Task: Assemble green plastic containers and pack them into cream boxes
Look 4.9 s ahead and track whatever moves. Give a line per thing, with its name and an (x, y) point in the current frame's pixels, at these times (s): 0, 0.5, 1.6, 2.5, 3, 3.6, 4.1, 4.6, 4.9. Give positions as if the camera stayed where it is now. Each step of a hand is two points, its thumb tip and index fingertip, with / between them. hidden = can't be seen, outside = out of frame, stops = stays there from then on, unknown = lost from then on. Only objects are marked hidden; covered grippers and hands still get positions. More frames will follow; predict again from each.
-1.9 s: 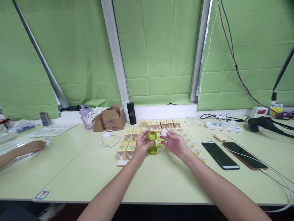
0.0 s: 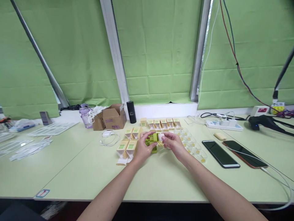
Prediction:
left hand: (156, 143)/(155, 133) (157, 144)/(157, 134) (158, 141)/(158, 130) (157, 140)/(158, 132) (158, 140)/(158, 133) (158, 139)/(157, 134) (162, 142)/(159, 135) stops
right hand: (161, 137)/(160, 136) (160, 138)/(160, 137) (161, 135)/(161, 134) (159, 142)/(157, 134) (159, 142)/(154, 135) (159, 142)/(154, 136) stops

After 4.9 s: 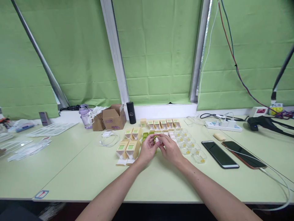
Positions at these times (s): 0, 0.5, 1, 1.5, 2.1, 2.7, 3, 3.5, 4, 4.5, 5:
green plastic cap with ring: (156, 139) (158, 138) (158, 137) (159, 135) (157, 138) (155, 135) (153, 133) (153, 134) (153, 134) (150, 132) (148, 132)
white plastic insert: (157, 140) (159, 140) (158, 138) (161, 133) hidden hidden hidden hidden hidden hidden hidden
clear plastic base with yellow sticker: (201, 159) (201, 159) (201, 159) (201, 159) (201, 159) (201, 159) (201, 160) (202, 160) (162, 153) (162, 149) (160, 134)
left hand: (161, 142)/(158, 136) (162, 142)/(158, 135) (160, 143)/(157, 132) (153, 140)/(153, 131) (152, 142)/(159, 136) (155, 139)/(154, 132) (153, 135)/(153, 134) (153, 135)/(153, 134) (153, 135)/(152, 134) (151, 134)/(151, 133) (148, 132)/(148, 133)
right hand: (161, 143)/(155, 139) (160, 144)/(157, 134) (162, 143)/(159, 134) (161, 138)/(163, 132) (161, 137)/(160, 136) (163, 139)/(163, 140) (190, 149)/(187, 149) (207, 160)/(205, 165) (168, 157)/(165, 158) (164, 154)/(161, 146) (164, 136)/(162, 130)

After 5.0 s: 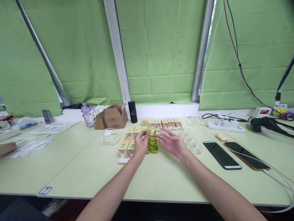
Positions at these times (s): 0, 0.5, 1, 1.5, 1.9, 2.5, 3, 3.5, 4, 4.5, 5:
green plastic cap with ring: (150, 131) (150, 131) (151, 130) (151, 131) (152, 132) (155, 133) (155, 134) (157, 135) (158, 136) stops
clear plastic base with yellow sticker: (162, 134) (162, 134) (162, 138) (159, 138) stops
left hand: (150, 131)/(150, 132) (150, 131)/(150, 132) (150, 132)/(150, 133) (151, 132)/(151, 132) (152, 133)/(152, 132) (154, 135)/(154, 132) (155, 135)/(155, 133) (156, 137)/(156, 134) (156, 136)/(156, 133) (160, 141)/(157, 133) (159, 141)/(156, 131)
right hand: (165, 136)/(163, 129) (162, 136)/(166, 131) (161, 142)/(163, 132) (161, 137)/(163, 134) (160, 138)/(162, 135) (161, 139)/(162, 134) (159, 140)/(161, 135) (158, 143)/(160, 134) (158, 142)/(161, 133) (159, 139)/(161, 132) (163, 136)/(162, 132)

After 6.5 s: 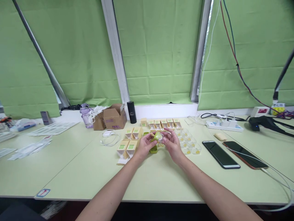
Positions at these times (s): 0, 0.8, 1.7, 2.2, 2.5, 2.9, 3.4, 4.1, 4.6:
green plastic cap with ring: (158, 136) (164, 151) stops
clear plastic base with yellow sticker: (160, 139) (164, 157) stops
cream box with green label: (151, 124) (151, 124) (151, 124) (151, 124) (151, 124) (151, 123) (148, 120) (168, 127) (166, 128)
left hand: (158, 141)/(157, 132) (167, 161)/(167, 149) (163, 148)/(163, 144) (154, 132)/(154, 133) (158, 129)/(155, 131) (157, 126)/(154, 131) (153, 126)/(153, 123) (153, 159)/(159, 153) (155, 139)/(153, 127)
right hand: (163, 138)/(165, 129) (171, 132)/(172, 129) (170, 132)/(170, 131) (170, 132)/(169, 131) (170, 132)/(169, 131) (170, 132)/(169, 131) (169, 132)/(168, 131) (168, 127)/(166, 132) (162, 135)/(163, 129)

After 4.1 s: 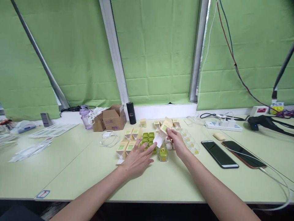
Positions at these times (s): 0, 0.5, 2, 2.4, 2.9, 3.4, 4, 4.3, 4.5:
cream box with green label: (165, 128) (163, 129) (147, 131) (150, 130) (154, 134) stops
left hand: (152, 160)/(158, 154) (154, 140)/(152, 128) (151, 136)/(146, 129) (149, 135)/(152, 129) (151, 135)/(148, 129) (153, 138)/(150, 129) (156, 140)/(155, 132) stops
right hand: (167, 127)/(165, 132) (161, 135)/(162, 130) (168, 137)/(166, 129) (167, 139)/(163, 131) (164, 141)/(159, 133) (165, 137)/(161, 131) (162, 140)/(160, 132) stops

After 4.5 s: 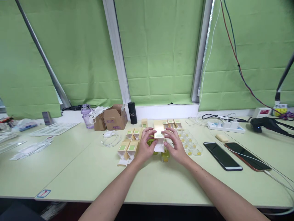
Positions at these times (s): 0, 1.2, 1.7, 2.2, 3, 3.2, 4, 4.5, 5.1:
left hand: (157, 139)/(157, 132) (158, 142)/(158, 135) (164, 152)/(160, 131) (163, 147)/(159, 132) (160, 142)/(156, 133) stops

